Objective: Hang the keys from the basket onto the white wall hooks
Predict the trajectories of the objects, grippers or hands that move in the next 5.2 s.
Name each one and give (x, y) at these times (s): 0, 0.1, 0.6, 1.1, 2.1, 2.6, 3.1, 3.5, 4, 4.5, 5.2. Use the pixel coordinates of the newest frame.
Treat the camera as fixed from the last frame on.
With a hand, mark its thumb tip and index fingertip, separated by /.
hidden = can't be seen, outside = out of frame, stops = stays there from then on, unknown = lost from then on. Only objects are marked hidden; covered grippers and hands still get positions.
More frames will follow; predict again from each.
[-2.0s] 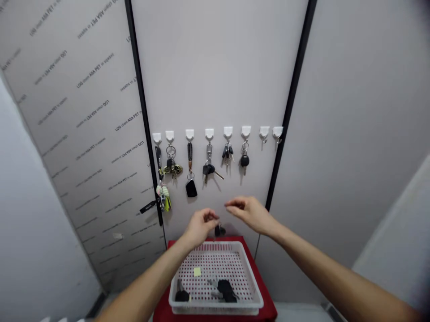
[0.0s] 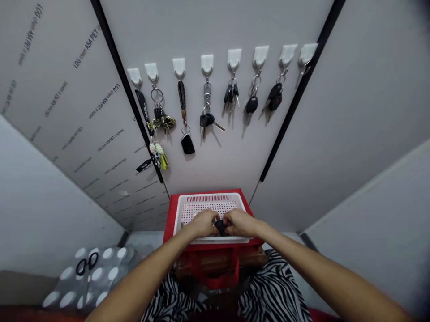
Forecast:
keychain with neon green tag and black strap: (156, 149) (156, 149) (156, 149) (156, 149) (156, 149) (156, 149) (156, 149) (156, 149) (143, 129) (127, 131) (121, 116)
black fob with braided strap: (186, 131) (186, 131) (186, 131) (186, 131) (186, 131) (186, 131) (186, 131) (186, 131) (180, 98) (196, 160) hidden
bunch of large black car keys: (220, 226) (222, 224) (218, 195) (219, 185) (305, 80) (297, 92) stops
left hand: (216, 231)/(220, 224) (215, 227)/(219, 221) (217, 200)/(221, 194) (215, 183)/(220, 182) (267, 165)/(267, 160) (203, 169)/(198, 150) (191, 113)/(172, 71) (152, 126)/(139, 116) (129, 66)/(127, 75) (120, 75)/(116, 80) (134, 72)/(125, 72)
right hand: (229, 231)/(227, 229) (229, 226)/(226, 225) (223, 190)/(221, 187) (226, 191)/(220, 185) (320, 61)/(314, 68) (232, 172)/(226, 155) (209, 111)/(224, 65) (180, 116)/(182, 109) (166, 58)/(170, 69) (185, 140)/(189, 147) (166, 114)/(167, 111)

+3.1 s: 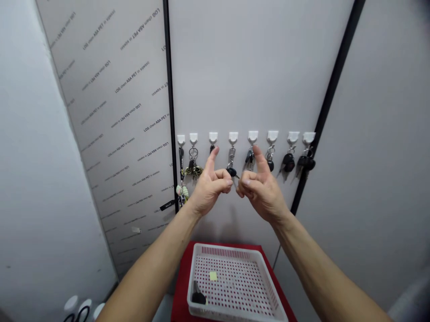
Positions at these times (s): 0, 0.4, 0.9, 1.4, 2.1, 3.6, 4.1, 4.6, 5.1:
keychain with neon green tag and black strap: (182, 191) (182, 191) (183, 178) (173, 178) (176, 170) (236, 268) stops
black fob with braided strap: (212, 150) (212, 150) (207, 151) (220, 206) hidden hidden hidden hidden hidden
black keys on silver clip: (231, 168) (231, 168) (231, 168) (231, 168) (231, 168) (231, 168) (235, 143) (227, 246) hidden
bunch of small black-headed keys: (250, 158) (250, 158) (250, 158) (250, 158) (250, 158) (250, 158) (252, 139) (235, 245) hidden
left hand: (234, 182)/(218, 150) (189, 176)/(180, 166) (186, 139)/(184, 144) (179, 144)/(176, 146) (189, 143)/(184, 144) (235, 181)/(227, 172) (237, 134)/(238, 135) (233, 229)/(234, 230) (222, 146)/(223, 135)
right hand: (243, 179)/(253, 151) (214, 173)/(214, 166) (210, 136)/(210, 140) (215, 190)/(216, 196) (203, 170)/(202, 165) (259, 171)/(255, 163) (259, 134)/(255, 134) (245, 236)/(237, 238) (277, 154)/(273, 158)

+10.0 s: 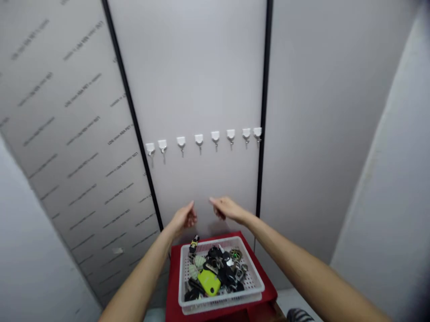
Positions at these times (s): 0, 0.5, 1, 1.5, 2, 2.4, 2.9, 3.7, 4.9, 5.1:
keychain with neon green tag and black strap: (204, 273) (204, 273) (204, 273) (203, 273) (203, 273) (201, 259) (170, 215) (153, 204) (156, 202) (156, 202)
black fob with braided strap: hidden hidden hidden hidden hidden (192, 284) (192, 284) (192, 284) (192, 284) (200, 280)
left hand: (194, 201)/(195, 216) (185, 154)/(191, 177) (192, 191)/(197, 213) (195, 248)/(190, 248) (193, 245)/(197, 241) (195, 231)/(200, 234) (168, 187)/(170, 183) (153, 177)/(153, 177) (189, 284)/(198, 274) (193, 284)/(196, 282)
right hand: (210, 199)/(218, 214) (210, 154)/(211, 175) (208, 189)/(211, 209) (198, 236)/(199, 249) (194, 234)/(194, 240) (193, 216)/(190, 215) (157, 174)/(158, 172) (143, 164)/(147, 166) (215, 273)/(211, 270) (214, 277)/(211, 274)

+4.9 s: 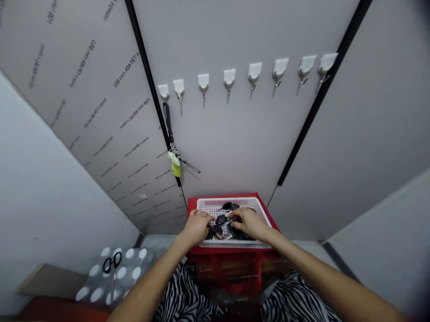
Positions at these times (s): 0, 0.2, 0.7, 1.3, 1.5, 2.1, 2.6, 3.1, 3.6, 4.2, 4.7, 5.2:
black fob with braided strap: (216, 230) (217, 227) (216, 218) (214, 193) (203, 162) (184, 134) (184, 137) stops
left hand: (208, 229)/(216, 223) (210, 229)/(213, 228) (214, 214)/(218, 211) (214, 172)/(214, 169) (201, 139)/(203, 140) (180, 100)/(183, 105) (179, 103)/(181, 103) (180, 109)/(182, 113) (198, 160)/(199, 155) (222, 221)/(225, 213) (220, 221)/(225, 214) (226, 220)/(231, 212)
right hand: (232, 224)/(229, 221) (231, 227)/(227, 224) (219, 222)/(215, 219) (214, 182)/(211, 180) (202, 150)/(200, 150) (180, 111)/(179, 115) (181, 116)/(179, 117) (182, 120)/(181, 124) (217, 169)/(212, 167) (247, 222)/(240, 217) (241, 220)/(240, 223) (236, 206)/(234, 214)

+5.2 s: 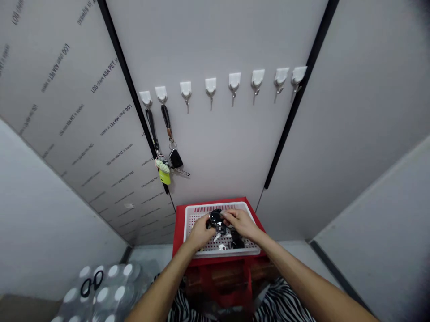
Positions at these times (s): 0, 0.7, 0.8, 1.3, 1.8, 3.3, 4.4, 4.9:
black keys on silver clip: (216, 221) (216, 221) (216, 221) (214, 223) (217, 215) (190, 131) stops
left hand: (214, 228)/(218, 219) (219, 223)/(218, 221) (220, 224)/(218, 221) (226, 225)/(220, 219) (227, 202)/(222, 198) (205, 202)/(208, 201) (203, 211)/(203, 211) (202, 216)/(205, 213)
right hand: (223, 213)/(222, 221) (217, 230)/(213, 216) (218, 230)/(214, 215) (226, 226)/(220, 218) (221, 207)/(215, 204) (220, 198)/(216, 198) (229, 221)/(223, 221) (240, 219)/(234, 214)

